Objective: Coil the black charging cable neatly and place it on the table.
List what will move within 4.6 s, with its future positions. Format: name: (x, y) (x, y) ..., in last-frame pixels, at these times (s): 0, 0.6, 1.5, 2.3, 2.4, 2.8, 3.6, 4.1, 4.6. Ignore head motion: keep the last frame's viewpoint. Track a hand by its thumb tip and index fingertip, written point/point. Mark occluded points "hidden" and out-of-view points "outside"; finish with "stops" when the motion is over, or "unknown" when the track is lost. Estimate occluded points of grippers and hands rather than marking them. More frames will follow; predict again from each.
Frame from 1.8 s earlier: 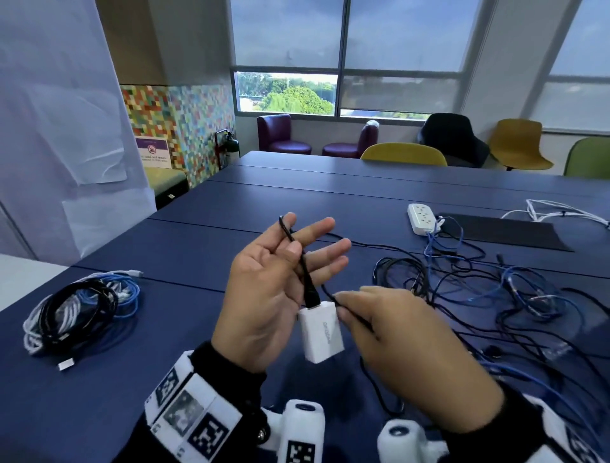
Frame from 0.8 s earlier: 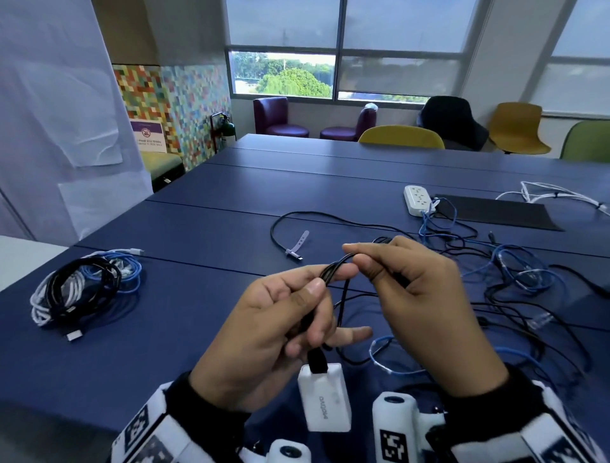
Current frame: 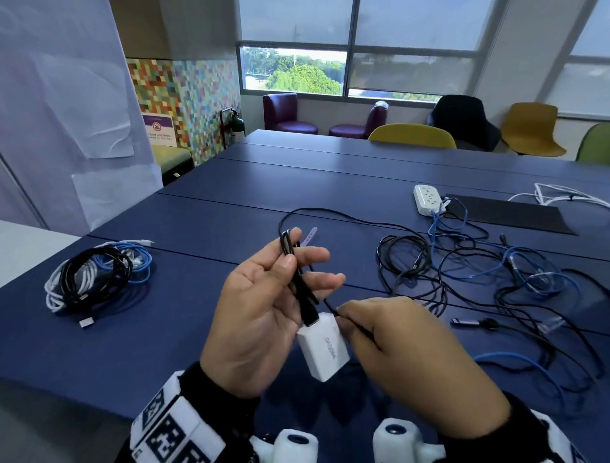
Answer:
black charging cable with white adapter: (302, 291) (338, 281) (302, 296) (268, 268) (266, 266) (285, 245) (308, 299) (292, 293) (270, 269)
left hand: (296, 254)/(305, 235) (344, 280)/(363, 262) (307, 266)/(340, 250) (249, 227)/(267, 206) (248, 229)/(262, 208) (291, 248)/(313, 239) (318, 276)/(331, 280) (259, 234)/(277, 260) (238, 229)/(268, 209)
right hand: (338, 318)/(357, 332) (346, 288)/(346, 286) (354, 267)/(338, 250) (354, 298)/(338, 291) (361, 294)/(339, 286) (338, 281)/(328, 287) (378, 255)/(369, 248) (371, 240)/(360, 233) (322, 286)/(310, 278)

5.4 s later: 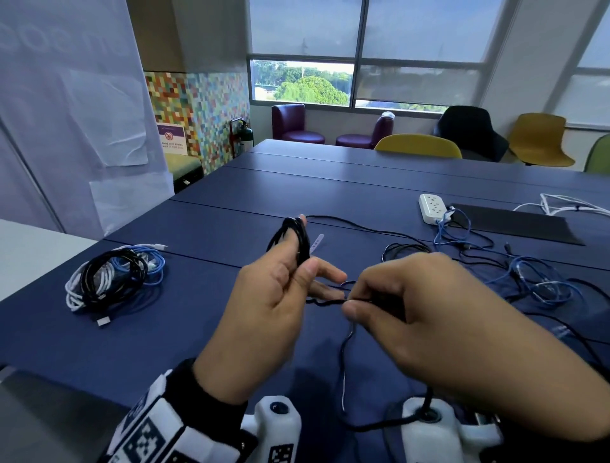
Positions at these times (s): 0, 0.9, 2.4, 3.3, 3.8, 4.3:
black charging cable with white adapter: (299, 248) (313, 313) (305, 275) (329, 302) (328, 332) (326, 328)
left hand: (318, 257)/(326, 218) (302, 268)/(321, 295) (317, 307)/(333, 255) (324, 285)/(328, 321) (326, 290)/(315, 322) (311, 276)/(301, 309)
right hand: (333, 301)/(357, 316) (387, 226)/(378, 219) (330, 301)/(352, 340) (384, 219)/(340, 233) (336, 276)/(315, 267) (340, 280)/(315, 280)

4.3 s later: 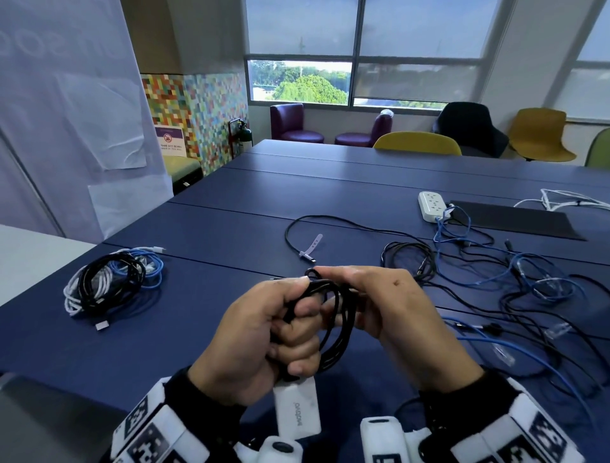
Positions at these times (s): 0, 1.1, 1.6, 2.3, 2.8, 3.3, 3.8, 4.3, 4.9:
black charging cable with white adapter: (324, 329) (323, 318) (316, 332) (293, 310) (275, 301) (309, 295) (317, 297) (310, 301) (311, 295)
left hand: (308, 277)/(298, 311) (312, 267)/(323, 299) (309, 272)/(316, 293) (284, 257)/(292, 278) (246, 241)/(266, 257) (268, 249)/(294, 262) (282, 257)/(307, 272) (290, 258)/(316, 272) (290, 248)/(309, 267)
right hand: (337, 280)/(313, 281) (326, 313)/(329, 292) (356, 281)/(326, 301) (373, 284)/(371, 296) (379, 298)/(386, 318) (313, 306)/(298, 308) (311, 306)/(314, 294) (317, 314)/(304, 285) (312, 316)/(317, 320)

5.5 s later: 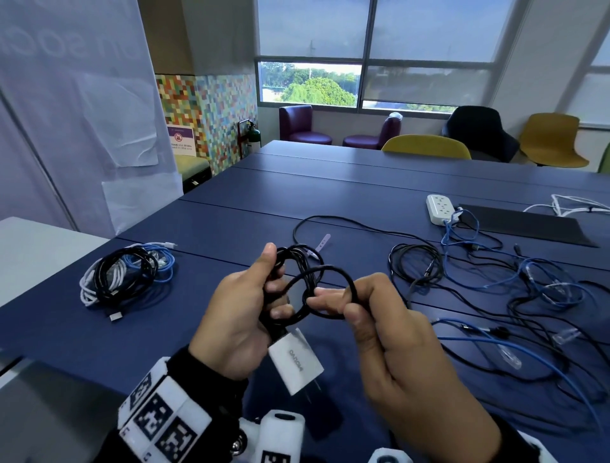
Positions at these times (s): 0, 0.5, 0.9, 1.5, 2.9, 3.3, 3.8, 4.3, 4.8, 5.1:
black charging cable with white adapter: (297, 291) (290, 276) (283, 276) (328, 304) (328, 300) (328, 308) (324, 300) (314, 292) (311, 285) (312, 285)
left hand: (275, 241)/(283, 270) (260, 231)/(269, 250) (269, 246)/(291, 234) (317, 300)/(353, 279) (313, 261)/(334, 285) (317, 265)/(332, 301) (316, 253)/(331, 275) (297, 251)/(307, 273) (289, 269)/(301, 263) (290, 269)/(302, 262)
right hand: (346, 310)/(335, 315) (355, 316)/(351, 333) (356, 313)/(347, 322) (352, 277)/(351, 288) (350, 276)/(339, 233) (355, 287)/(342, 295) (343, 293)/(332, 257) (366, 267)/(357, 262) (385, 241)/(386, 233) (363, 263)/(359, 258)

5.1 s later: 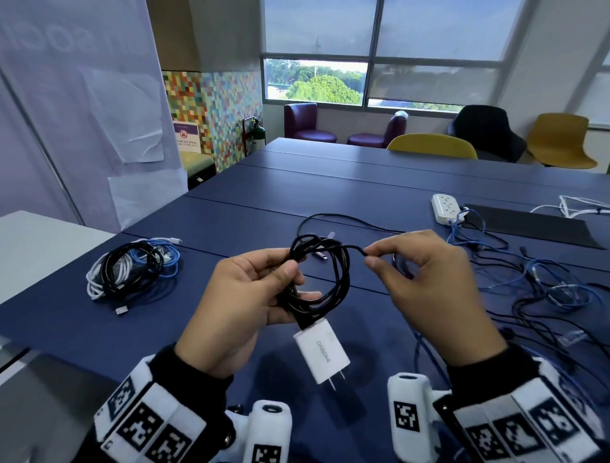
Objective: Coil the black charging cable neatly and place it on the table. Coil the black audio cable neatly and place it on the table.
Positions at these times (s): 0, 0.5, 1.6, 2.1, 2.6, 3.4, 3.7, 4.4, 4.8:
black charging cable with white adapter: (317, 282) (322, 285) (275, 281) (142, 265) (141, 269) (133, 269) stops
black audio cable with purple tie: (372, 225) (372, 225) (372, 225) (372, 225) (372, 225) (361, 228) (338, 224) hidden hidden
left hand: (296, 266)/(307, 259) (307, 267)/(320, 263) (263, 274)/(265, 263) (133, 254)/(127, 251) (143, 259)/(126, 257) (251, 279)/(237, 259) (260, 278)/(255, 257) (282, 241)/(276, 215) (287, 273)/(277, 288)
right hand: (369, 261)/(365, 256) (343, 268)/(331, 283) (287, 269)/(288, 276) (312, 284)/(313, 276) (357, 288)/(362, 278) (310, 271)/(313, 262) (321, 268)/(311, 277) (298, 305)/(298, 254) (336, 275)/(320, 285)

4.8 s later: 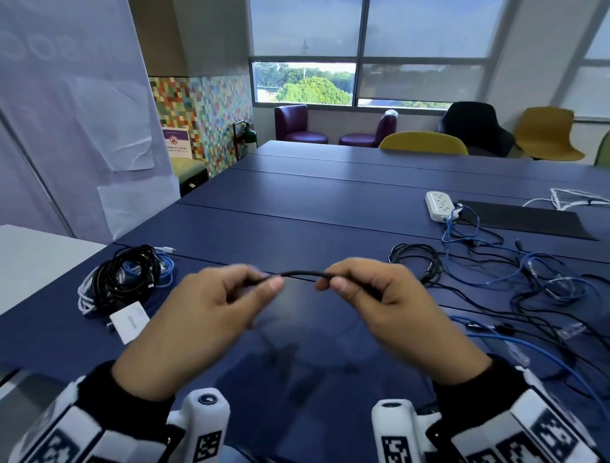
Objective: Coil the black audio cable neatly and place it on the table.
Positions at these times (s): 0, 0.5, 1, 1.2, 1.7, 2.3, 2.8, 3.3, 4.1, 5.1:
black audio cable with purple tie: (305, 273) (300, 249) (271, 289) (281, 285) (284, 250) (267, 246) (258, 294) (315, 298) (304, 267) (294, 221)
left hand: (283, 280)/(274, 296) (263, 273)/(296, 259) (226, 225)/(213, 189) (266, 260)/(270, 224) (284, 265)/(321, 267) (203, 215)/(241, 198) (262, 238)/(252, 188) (301, 287)/(315, 288) (300, 269)/(295, 290) (116, 232)/(129, 257)
right hand: (334, 280)/(318, 291) (324, 265)/(309, 260) (305, 314)/(317, 318) (310, 289)/(321, 293) (309, 220)/(300, 218) (307, 293)/(291, 282) (320, 346)/(278, 314) (340, 287)/(316, 278) (304, 315)/(327, 317) (538, 194)/(524, 206)

